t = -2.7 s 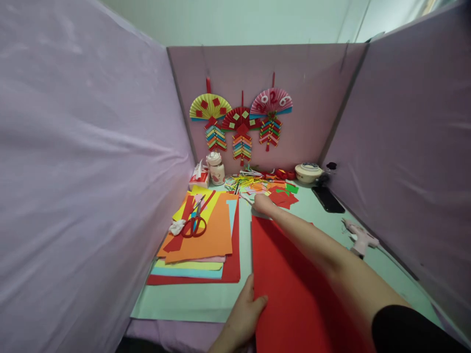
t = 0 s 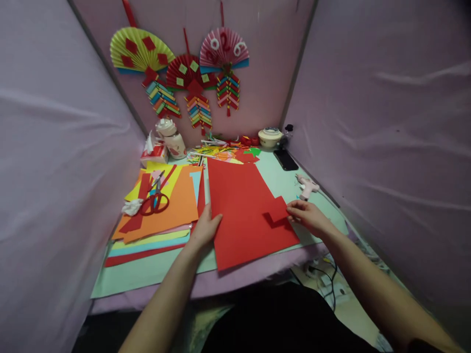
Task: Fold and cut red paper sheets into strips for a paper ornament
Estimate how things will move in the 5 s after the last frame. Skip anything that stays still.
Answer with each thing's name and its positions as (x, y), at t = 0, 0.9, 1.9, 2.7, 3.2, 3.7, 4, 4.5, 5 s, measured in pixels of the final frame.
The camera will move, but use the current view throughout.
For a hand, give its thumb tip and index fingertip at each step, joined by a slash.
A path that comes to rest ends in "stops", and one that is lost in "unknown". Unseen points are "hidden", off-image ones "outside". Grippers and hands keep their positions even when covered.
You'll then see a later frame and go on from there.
large red paper sheet: (241, 206) (251, 211) (255, 214) stops
small red paper cutout: (278, 214) (288, 239) (290, 242) (292, 244) (292, 242) stops
left hand: (223, 213)/(219, 200) (282, 255)/(284, 239) (280, 252)/(282, 243) (281, 252)/(282, 243) (282, 251)/(282, 242) (281, 245)/(284, 233) stops
right hand: (286, 209)/(289, 208) (299, 235)/(297, 234) (296, 236)/(293, 236) (307, 246)/(303, 237) (304, 246)/(296, 237) (302, 244)/(292, 239) (302, 244)/(292, 239) (303, 241)/(295, 232) (304, 240)/(297, 235)

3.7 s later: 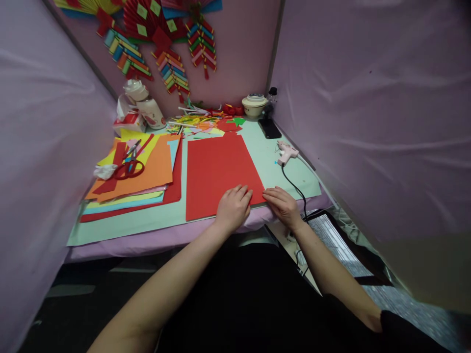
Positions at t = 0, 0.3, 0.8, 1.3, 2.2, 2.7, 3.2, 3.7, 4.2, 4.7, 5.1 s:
right hand: (268, 201)/(260, 197) (268, 201)/(260, 197) (269, 199)/(263, 191) (270, 197)/(265, 193) (270, 197)/(265, 194) (270, 197)/(264, 189) (269, 199)/(261, 194) (268, 199)/(261, 194) (268, 199)/(261, 189) (268, 196)/(265, 184) (269, 196)/(263, 191)

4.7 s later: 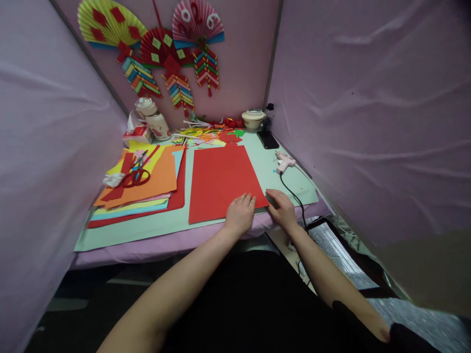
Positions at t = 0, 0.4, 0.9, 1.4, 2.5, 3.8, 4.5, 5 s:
right hand: (267, 202)/(264, 191) (268, 202)/(262, 197) (267, 203)/(264, 199) (268, 205)/(266, 203) (268, 206)/(265, 204) (268, 207)/(263, 204) (267, 200)/(255, 197) (267, 202)/(256, 198)

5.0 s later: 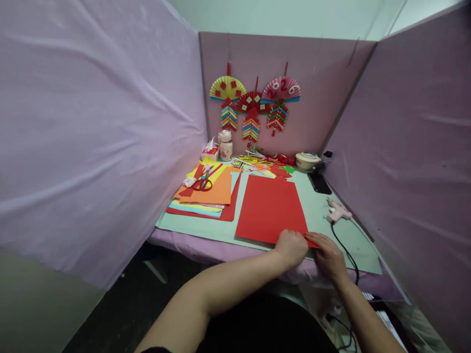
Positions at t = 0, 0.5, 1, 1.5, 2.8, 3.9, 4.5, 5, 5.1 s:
small red paper cutout: (309, 240) (309, 241) (308, 241) (308, 240) (303, 235) (303, 234) (306, 236) (305, 232) (304, 232)
left hand: (302, 245)/(300, 242) (302, 245)/(299, 242) (300, 244)/(298, 241) (299, 242)/(297, 239) (293, 235)/(294, 232) (297, 237)/(297, 234) stops
right hand: (316, 246)/(304, 237) (313, 246)/(304, 236) (312, 244)/(305, 236) (312, 242)/(305, 233) (312, 240)/(301, 231) (311, 239)/(300, 233) (319, 240)/(310, 235) (312, 230)/(302, 224) (310, 229)/(299, 224)

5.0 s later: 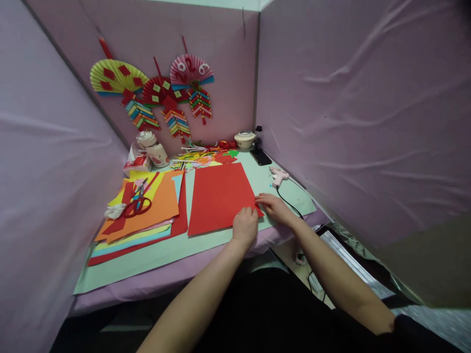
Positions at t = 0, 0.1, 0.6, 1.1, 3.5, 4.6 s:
white pen: hidden hidden hidden hidden (174, 155) (272, 187)
right hand: (263, 204)/(253, 203) (261, 204)/(252, 204) (261, 204)/(253, 204) (260, 203)/(253, 203) (183, 157)/(184, 159) (259, 193)/(262, 195)

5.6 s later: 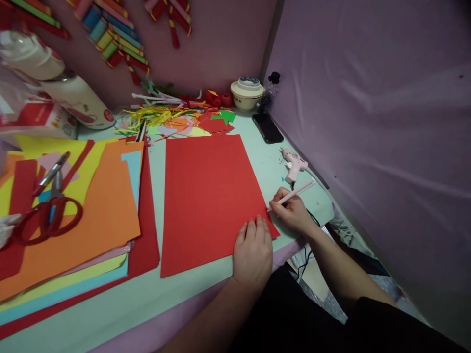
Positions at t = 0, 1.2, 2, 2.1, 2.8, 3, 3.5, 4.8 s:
white pen: (291, 194) (294, 194) (297, 194) (297, 194) (301, 252) (290, 255) (288, 255) (293, 254)
right hand: (271, 202)/(278, 207) (272, 204)/(278, 208) (276, 201)/(282, 205) (276, 200)/(282, 204) (287, 233)/(283, 229) (280, 238)/(278, 231) (281, 239)/(276, 235) (283, 238)/(282, 227)

